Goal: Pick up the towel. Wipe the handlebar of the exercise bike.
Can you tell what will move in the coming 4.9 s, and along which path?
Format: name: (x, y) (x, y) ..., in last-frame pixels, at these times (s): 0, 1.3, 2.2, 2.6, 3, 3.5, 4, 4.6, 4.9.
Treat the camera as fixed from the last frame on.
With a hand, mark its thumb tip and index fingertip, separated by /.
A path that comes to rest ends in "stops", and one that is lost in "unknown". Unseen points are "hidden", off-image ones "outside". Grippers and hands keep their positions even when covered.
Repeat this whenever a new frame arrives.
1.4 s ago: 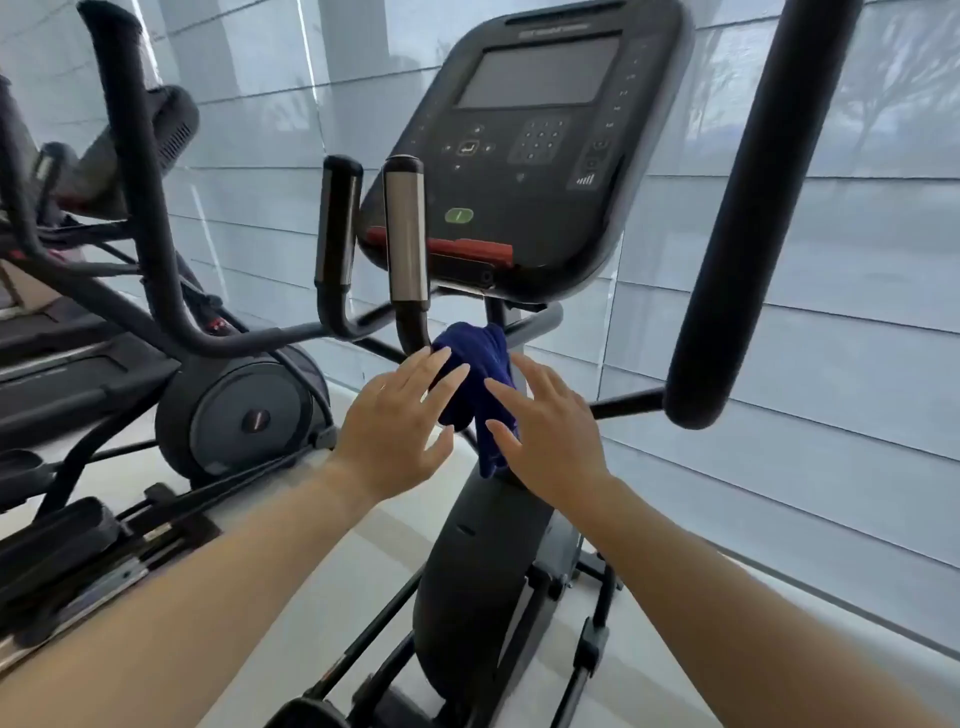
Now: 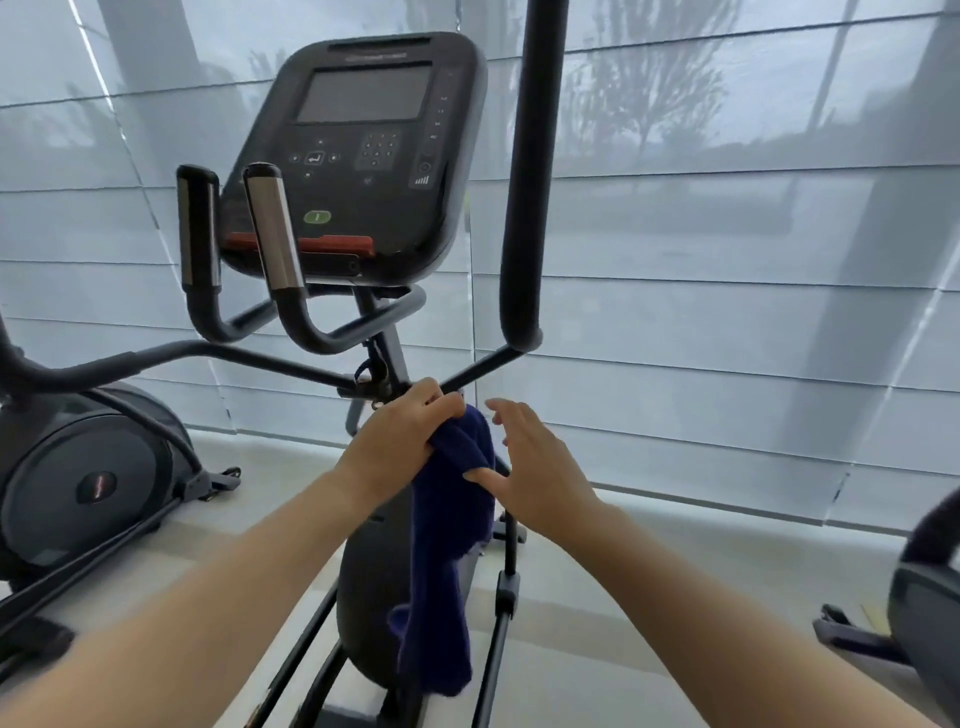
dark blue towel: (446, 540) hidden hidden hidden hidden outside outside outside outside

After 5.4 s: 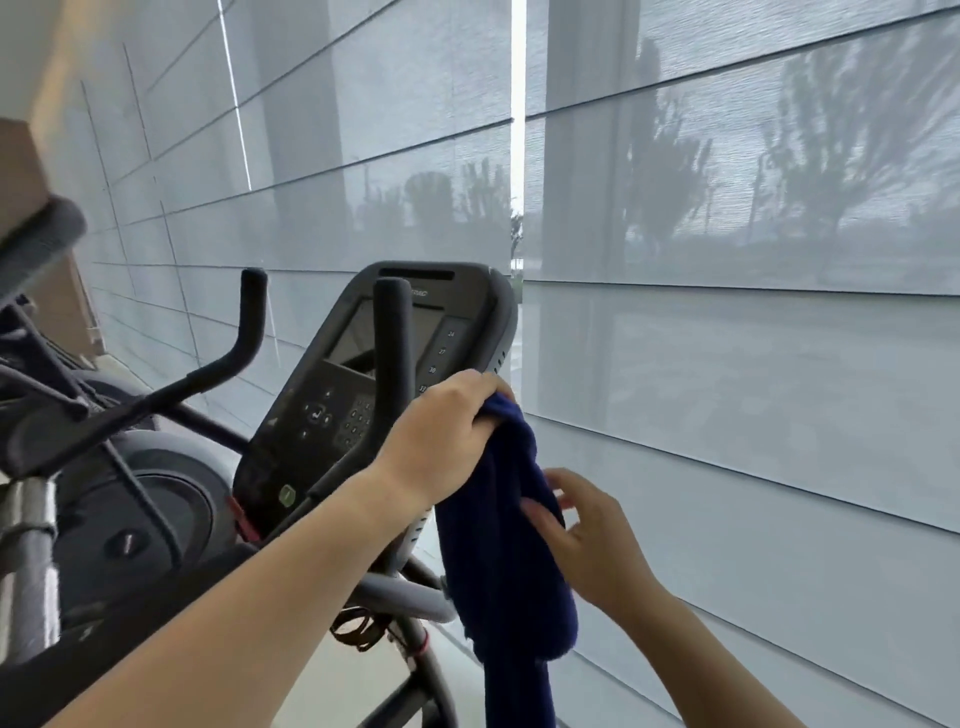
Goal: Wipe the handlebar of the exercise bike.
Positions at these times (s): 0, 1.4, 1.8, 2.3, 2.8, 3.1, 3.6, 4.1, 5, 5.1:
dark blue towel: (504, 555) (331, 509) (332, 508) (379, 412) (351, 370) (356, 379) (353, 460) (294, 494) (214, 576) (139, 590)
left hand: (493, 405)/(517, 406) (328, 467)/(366, 417) (322, 437)/(358, 421) (327, 391)/(358, 332) (357, 325)/(374, 249) (352, 348)/(369, 272) (330, 431)/(368, 416) (257, 465)/(303, 428) (205, 520)/(256, 513) (146, 508)/(198, 502)
right hand: (522, 497)/(516, 492) (356, 438)/(357, 410) (382, 435)/(359, 413) (349, 380)/(348, 306) (352, 370)/(368, 296) (357, 379)/(395, 307) (362, 454)/(366, 414) (270, 497)/(287, 459) (234, 550)/(230, 503) (163, 546)/(158, 492)

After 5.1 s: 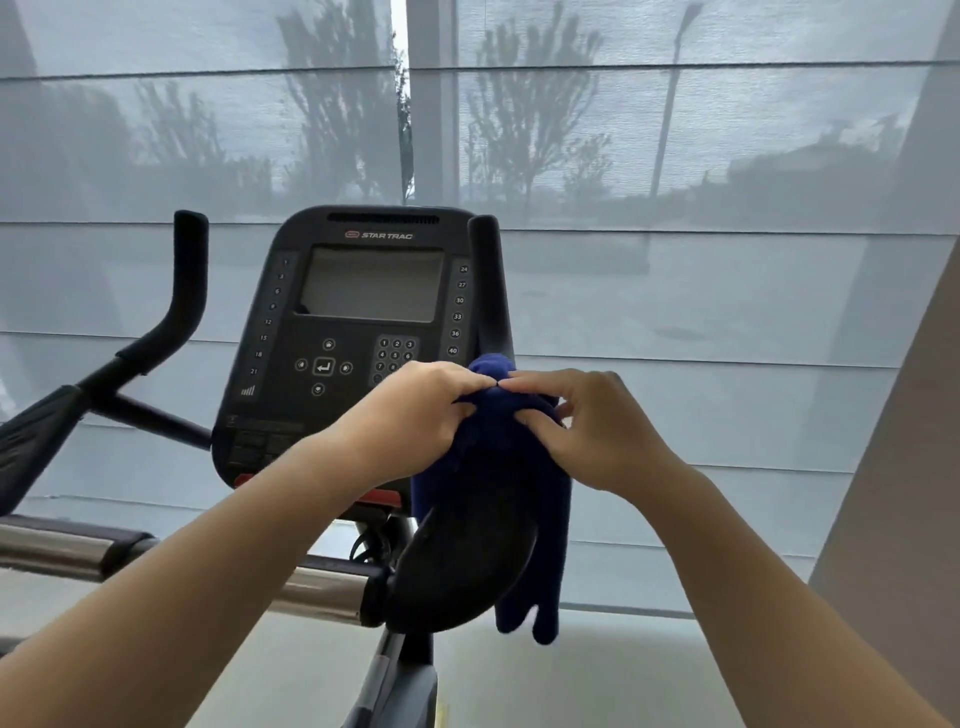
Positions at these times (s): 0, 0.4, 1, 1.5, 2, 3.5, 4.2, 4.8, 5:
dark blue towel: (502, 450) (529, 595) (531, 658) (498, 603) (492, 590) (475, 542) (380, 712) outside (402, 710)
left hand: (467, 400)/(501, 386) (472, 483)/(480, 433) (440, 551)/(439, 508) (457, 549)/(455, 482) (445, 547)/(440, 488) (436, 524)/(460, 480) (376, 571)/(391, 531) (375, 581)/(375, 554) (366, 621)/(362, 544)
right hand: (526, 408)/(495, 378) (479, 474)/(463, 427) (466, 508)/(453, 449) (468, 539)/(464, 470) (476, 611)/(505, 518) (453, 508)/(453, 467) (396, 576)/(405, 533) (416, 554)/(406, 524) (417, 560)/(406, 525)

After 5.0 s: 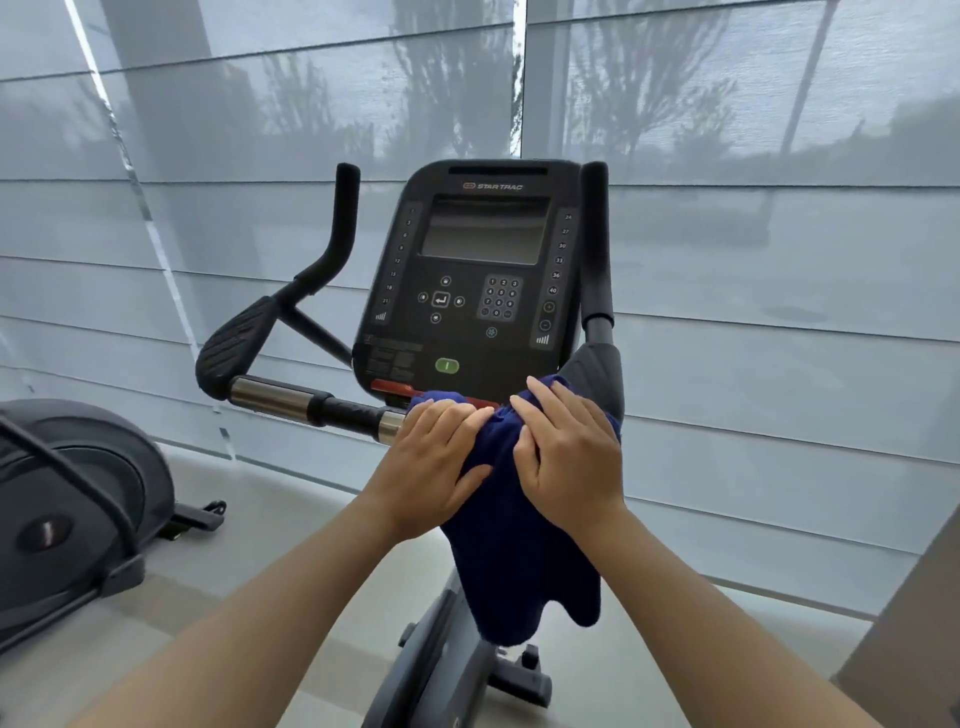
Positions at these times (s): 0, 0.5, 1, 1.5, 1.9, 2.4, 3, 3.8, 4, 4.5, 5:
dark blue towel: (510, 525) (500, 529) (420, 498) (390, 481) (403, 504) (393, 495) (311, 479) (279, 457) (283, 467) (283, 465) (168, 442)
left hand: (488, 462)/(484, 414) (464, 478)/(462, 411) (361, 451)/(377, 408) (372, 443)/(377, 422) (365, 421)/(380, 401) (365, 437)/(379, 401) (290, 431)/(303, 378) (273, 412)/(285, 365) (275, 418)/(285, 365) (280, 406)/(298, 367) (175, 374)/(196, 354)
right hand: (527, 424)/(517, 405) (482, 489)/(505, 419) (423, 442)/(425, 434) (399, 427)/(410, 408) (411, 424)/(414, 413) (411, 434)/(411, 410) (321, 436)/(336, 392) (310, 419)/(313, 382) (323, 433)/(321, 389) (330, 425)/(328, 397) (206, 383)/(217, 372)

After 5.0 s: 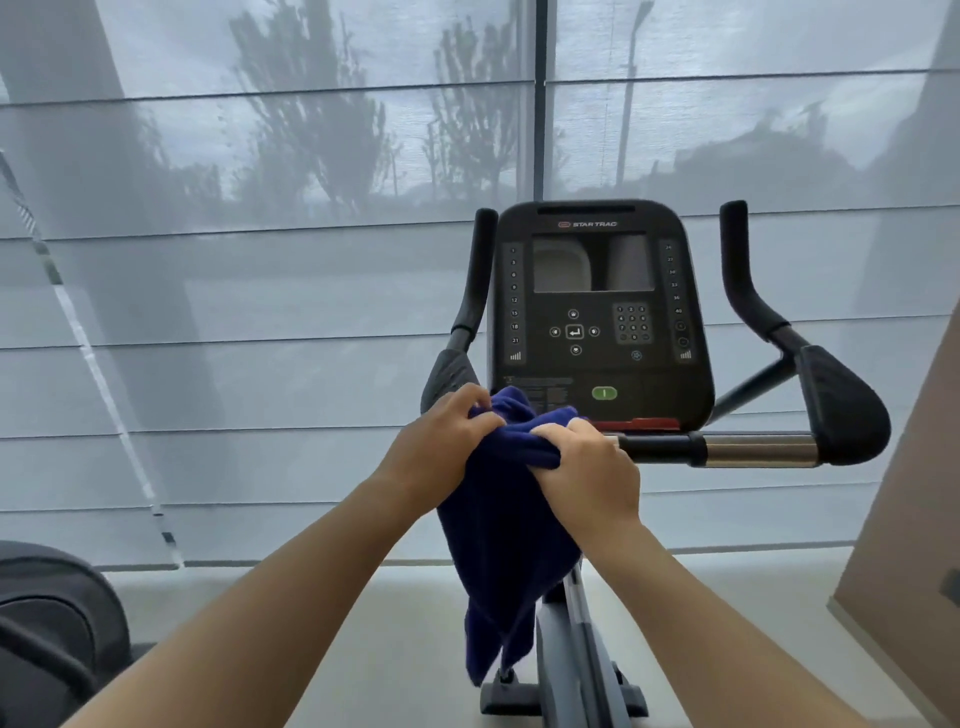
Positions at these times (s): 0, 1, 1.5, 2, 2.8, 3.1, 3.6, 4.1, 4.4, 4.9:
dark blue towel: (504, 518) (459, 489) (452, 484) (448, 477) (462, 433) (451, 442) (441, 463) (454, 442) (453, 410) (462, 387)
left hand: (479, 442)/(500, 415) (423, 435)/(450, 376) (429, 440)/(447, 388) (423, 422)/(442, 371) (427, 357)/(435, 320) (420, 366)/(434, 339) (406, 414)/(423, 374) (429, 381)/(436, 336) (438, 345)/(447, 311) (446, 319)/(458, 286)
right hand: (534, 442)/(530, 430) (441, 421)/(462, 367) (450, 425)/(462, 376) (445, 410)/(458, 362) (440, 346)/(434, 320) (438, 360)/(436, 336) (439, 400)/(431, 368) (443, 364)/(440, 333) (453, 335)/(447, 311) (455, 312)/(457, 284)

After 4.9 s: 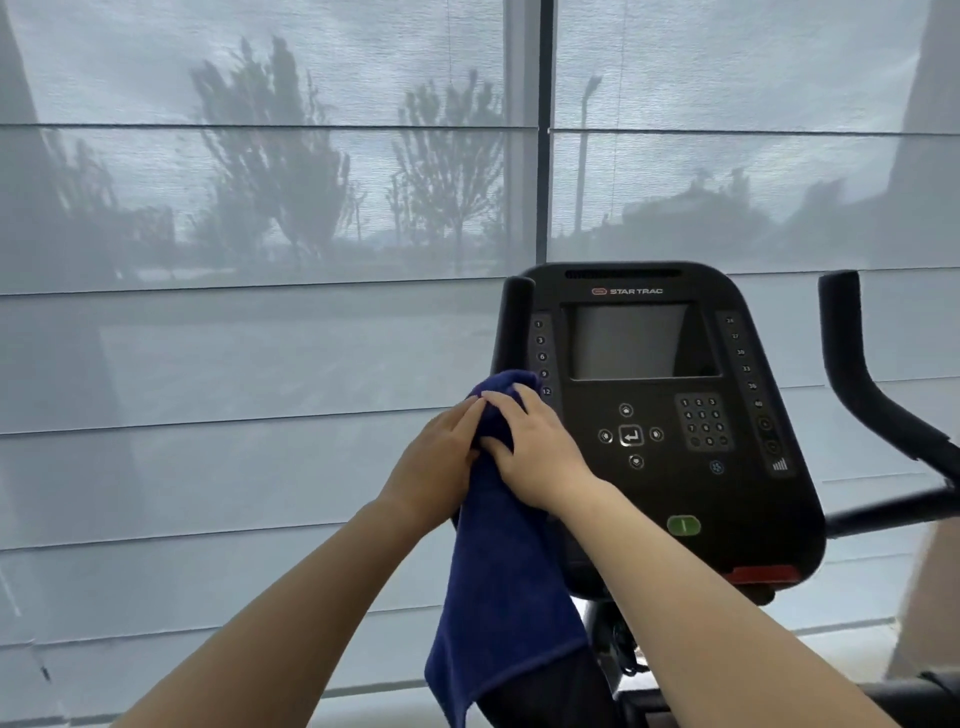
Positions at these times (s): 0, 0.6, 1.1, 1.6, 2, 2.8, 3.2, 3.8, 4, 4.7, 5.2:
dark blue towel: (502, 555) (510, 522) (513, 429) (505, 449) (516, 440) (512, 394) (499, 426) (493, 415) (480, 411) (474, 424) (468, 453)
left hand: (471, 442)/(487, 391) (469, 402)/(499, 368) (492, 344)/(507, 292) (481, 409)/(508, 363) (475, 382)/(499, 333) (476, 330)/(499, 272) (459, 417)/(497, 359) (448, 361)/(476, 318) (451, 349)/(473, 300) (467, 361)/(481, 296) (454, 413)/(474, 359)
right hand: (486, 432)/(485, 387) (505, 404)/(497, 369) (515, 343)/(515, 284) (514, 408)/(508, 360) (526, 368)/(514, 322) (517, 317)/(510, 269) (511, 401)/(500, 358) (500, 360)/(504, 303) (475, 364)/(501, 300) (492, 368)/(511, 299) (473, 412)/(491, 359)

